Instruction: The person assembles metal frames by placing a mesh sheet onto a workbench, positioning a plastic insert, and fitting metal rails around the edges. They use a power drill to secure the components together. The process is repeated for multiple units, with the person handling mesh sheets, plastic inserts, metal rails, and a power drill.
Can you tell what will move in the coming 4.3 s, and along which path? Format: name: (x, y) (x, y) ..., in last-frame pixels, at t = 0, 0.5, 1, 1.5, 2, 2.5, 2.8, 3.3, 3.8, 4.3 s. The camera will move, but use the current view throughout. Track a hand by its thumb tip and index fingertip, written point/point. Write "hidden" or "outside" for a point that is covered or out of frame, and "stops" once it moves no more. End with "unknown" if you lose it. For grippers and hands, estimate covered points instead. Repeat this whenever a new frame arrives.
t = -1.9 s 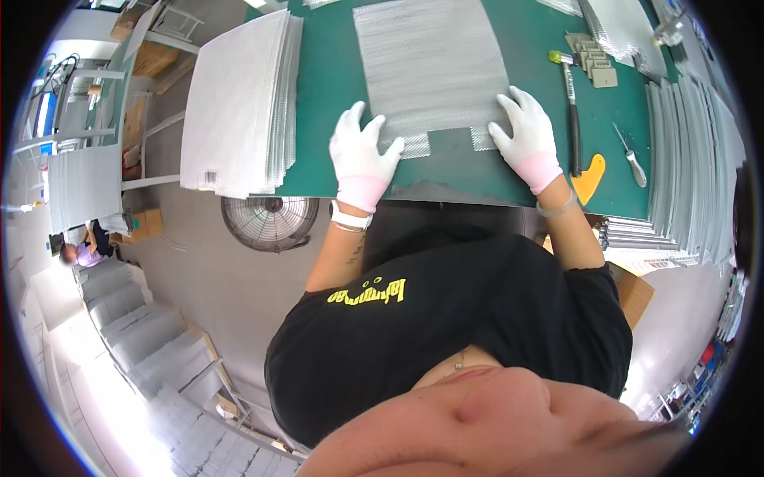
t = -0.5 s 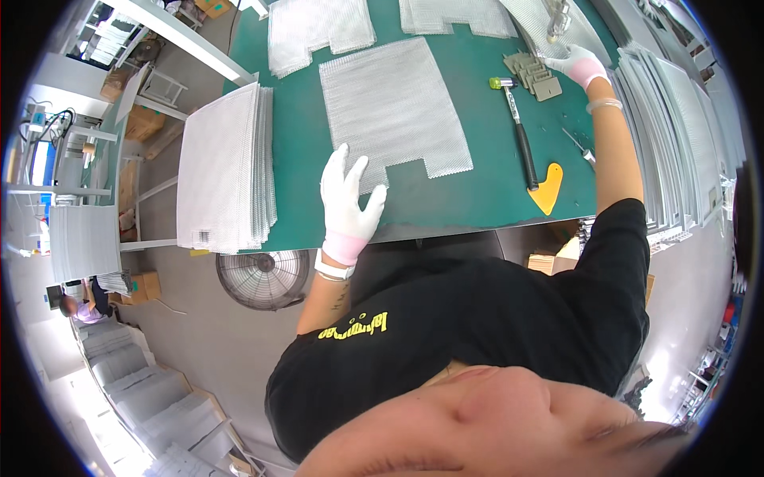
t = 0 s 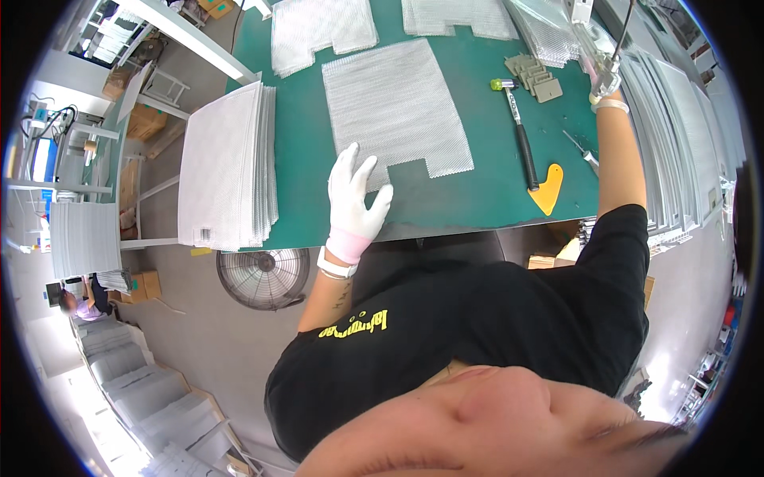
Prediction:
notched metal mesh sheet stack: (396, 110) (399, 109) (396, 110) (382, 116) (382, 116) (388, 114) (388, 114) (396, 112) (395, 180) (398, 173)
notched metal mesh sheet: (559, 26) (562, 25) (538, 21) (324, 75) (380, 102) (387, 114) (388, 114) (396, 112) (394, 181) (398, 174)
grey plastic insert: (548, 91) (548, 91) (548, 91) (548, 91) (548, 91) (548, 91) (548, 91) (549, 90) (551, 90) (519, 133)
left hand: (385, 189)/(372, 160) (391, 190)/(379, 159) (393, 188)/(383, 158) (410, 153)/(390, 122) (371, 164)/(338, 135) (376, 160)/(350, 135) (375, 158)/(350, 135) (374, 155)/(364, 124) (412, 281)/(417, 264) (387, 238)/(397, 237)
right hand: (579, 29)/(593, 30) (567, 27)/(590, 27) (560, 42)/(580, 35) (447, 173)/(470, 115) (462, 136)/(474, 96) (454, 135)/(459, 110) (454, 134)/(458, 113) (532, 84)/(525, 70) (555, 101)/(551, 77) (485, 204)/(486, 192)

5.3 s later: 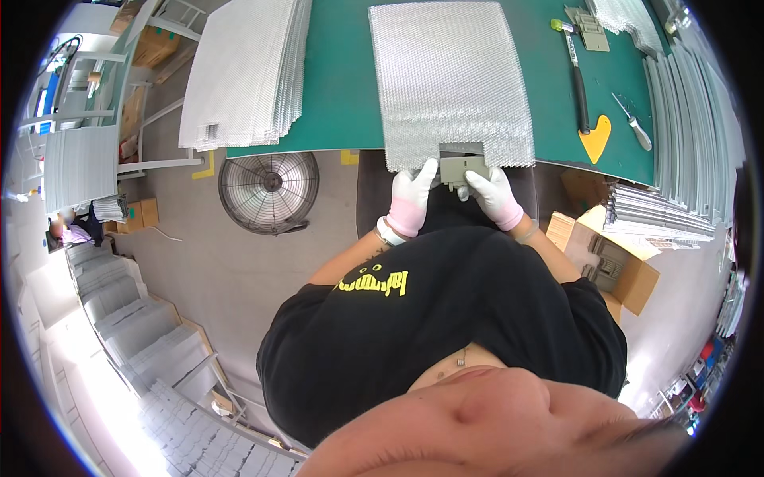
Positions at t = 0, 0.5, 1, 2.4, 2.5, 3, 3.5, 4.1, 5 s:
notched metal mesh sheet stack: (451, 81) (450, 87) (450, 88) (460, 97) (460, 97) (459, 94) (470, 95) (477, 69) (466, 33)
notched metal mesh sheet: (451, 81) (450, 87) (450, 88) (459, 98) (459, 97) (457, 94) (468, 94) (475, 68) (466, 33)
grey plastic insert: (462, 169) (461, 179) (458, 175) (500, 189) (500, 187) (493, 184) (490, 164) (489, 139) (465, 84)
left hand: (432, 162)/(443, 166) (428, 167)/(439, 171) (430, 168)/(439, 170) (507, 163)/(514, 119) (507, 163)/(513, 121) (497, 155)/(509, 121) (372, 35)/(380, 35) (458, 158)/(474, 118) (505, 143)/(518, 137)
right hand: (467, 171)/(455, 172) (464, 180)/(457, 185) (460, 178)/(453, 181) (522, 170)/(505, 167) (519, 167)/(505, 167) (506, 159)/(483, 164) (524, 89)/(542, 79) (615, 227)/(611, 227) (554, 208)/(536, 199)

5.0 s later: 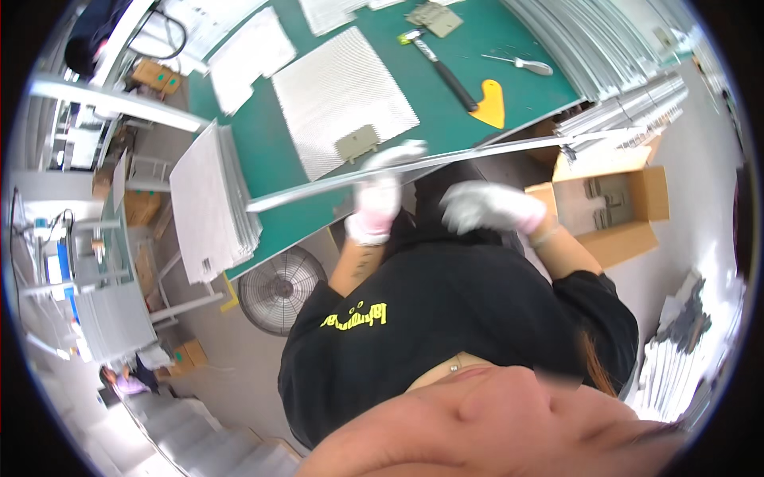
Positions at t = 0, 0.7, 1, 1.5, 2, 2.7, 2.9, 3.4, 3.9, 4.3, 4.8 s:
notched metal mesh sheet stack: (343, 100) (343, 100) (343, 100) (340, 110) (345, 84) (348, 94) (341, 102) (328, 81) (200, 92) (240, 18) (278, 49)
notched metal mesh sheet: (343, 100) (343, 100) (343, 100) (340, 110) (345, 84) (348, 94) (341, 102) (328, 81) (200, 92) (240, 18) (278, 49)
grey plastic insert: (357, 143) (357, 143) (357, 143) (345, 163) (358, 129) (360, 137) (361, 140) (361, 141) (285, 193) (285, 91) (327, 143)
bendable metal frame rail: (442, 160) (464, 177) (459, 180) (460, 188) (462, 179) (474, 165) (473, 179) (476, 186) (384, 257) (345, 186) (345, 173)
left hand: (398, 172)/(411, 159) (351, 242)/(355, 225) (394, 239)/(358, 214) (387, 142)/(404, 133) (407, 100)/(418, 94) (382, 158)/(371, 139) (289, 176)/(290, 163) (304, 179)/(272, 160) (211, 256)/(203, 221) (225, 147)/(222, 172) (261, 164)/(241, 137)
right hand: (486, 191)/(468, 195) (430, 28)/(419, 38) (399, 81)/(397, 89) (441, 159)/(436, 130) (447, 153)/(441, 128) (410, 103)/(408, 101) (407, 108)/(407, 108) (430, 102)/(417, 93) (368, 99)/(392, 98) (366, 33)/(381, 39) (393, 55)/(385, 38)

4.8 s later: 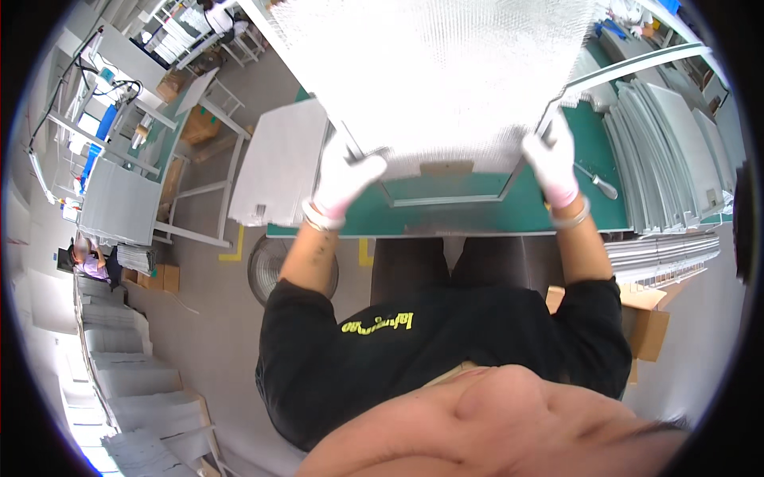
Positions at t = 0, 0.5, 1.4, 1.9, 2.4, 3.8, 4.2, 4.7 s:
notched metal mesh sheet stack: (436, 72) (443, 114) (443, 129) (444, 132) (460, 168) (449, 202) (452, 202) (464, 284)
notched metal mesh sheet: (436, 72) (443, 114) (443, 129) (444, 132) (460, 168) (449, 202) (452, 202) (464, 284)
grey plastic insert: (446, 169) (445, 175) (444, 194) (445, 195) hidden (421, 161) (431, 172) (443, 206)
bendable metal frame rail: (445, 200) (442, 194) (444, 200) (447, 202) (616, 115) (444, 170) (451, 178) (448, 205)
left hand: (381, 154)/(374, 123) (361, 136)/(349, 151) (398, 172)/(373, 147) (414, 193)/(383, 175) (366, 172)/(362, 156) (374, 221)/(361, 223) (376, 218)/(357, 209) (410, 253)/(418, 232)
right hand: (524, 131)/(524, 115) (539, 123)/(552, 140) (494, 162)/(505, 135) (488, 183)/(510, 157) (561, 131)/(555, 125) (574, 182)/(566, 168) (567, 184)/(570, 199) (581, 297)/(585, 277)

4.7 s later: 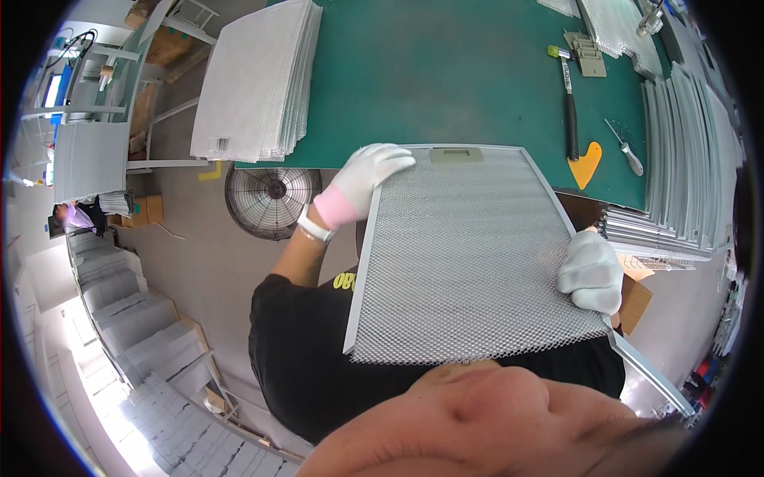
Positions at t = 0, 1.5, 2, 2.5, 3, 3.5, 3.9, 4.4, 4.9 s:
notched metal mesh sheet stack: (468, 256) (487, 123) (488, 111) (475, 90) (476, 127) (455, 128) (448, 115) (444, 102) (437, 106)
notched metal mesh sheet: (468, 256) (487, 123) (488, 111) (475, 90) (476, 127) (455, 128) (448, 115) (444, 102) (437, 106)
grey plastic insert: (456, 155) hidden (470, 153) (468, 156) (470, 178) (453, 174) (439, 172) (435, 166) (432, 169)
bendable metal frame rail: (460, 147) (707, 158) (482, 161) (474, 164) (470, 62) (410, 62) (389, 37) (380, 13) (384, 20)
left hand: (404, 193)/(416, 168) (343, 132)/(337, 115) (331, 103)/(328, 86) (323, 69)/(318, 39) (346, 97)/(349, 67) (343, 78)/(271, 38) (359, 55)/(275, 49) (330, 36)/(289, 15) (326, 37)/(286, 17)
right hand: (590, 301)/(601, 284) (643, 133)/(619, 101) (614, 112)/(664, 88) (610, 85)/(611, 26) (611, 115)/(585, 74) (512, 78)/(449, 41) (498, 58)/(412, 30) (492, 42)/(417, 3) (489, 46)/(417, 10)

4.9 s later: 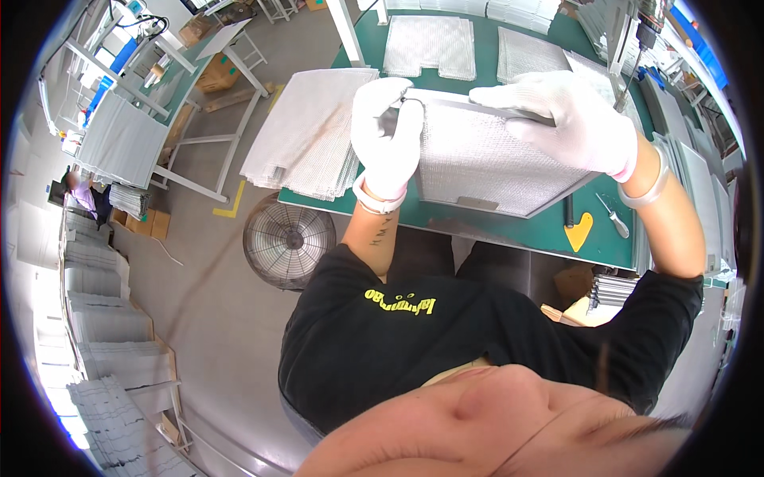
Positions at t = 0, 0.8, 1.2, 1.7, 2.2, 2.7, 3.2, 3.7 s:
notched metal mesh sheet stack: (483, 161) (490, 179) (488, 186) (487, 182) (488, 181) (528, 141) (465, 112) (465, 113)
notched metal mesh sheet: (483, 161) (490, 179) (488, 186) (487, 182) (488, 181) (528, 141) (465, 112) (465, 113)
grey plastic insert: (476, 203) (475, 200) (475, 199) (475, 198) (478, 195) (444, 139) (416, 98) (413, 96)
bendable metal frame rail: (460, 101) (438, 114) (428, 127) (422, 113) (447, 123) (575, 148) (560, 142) (559, 139)
black-handled mallet: (568, 210) (568, 210) (568, 210) (568, 210) (568, 210) (564, 166) (615, 199) (658, 148)
left hand: (413, 105)/(396, 82) (409, 117)/(399, 103) (413, 124)/(417, 111) (401, 121)/(400, 110) (418, 117)/(418, 105) (522, 117)/(547, 86) (565, 158)/(575, 109) (566, 139)/(571, 100)
right hand: (517, 124)/(482, 99) (445, 139)/(420, 106) (463, 148)/(430, 124) (468, 146)/(433, 120) (486, 122)/(456, 84) (560, 184)/(570, 165) (623, 242)/(620, 201) (667, 200)/(668, 152)

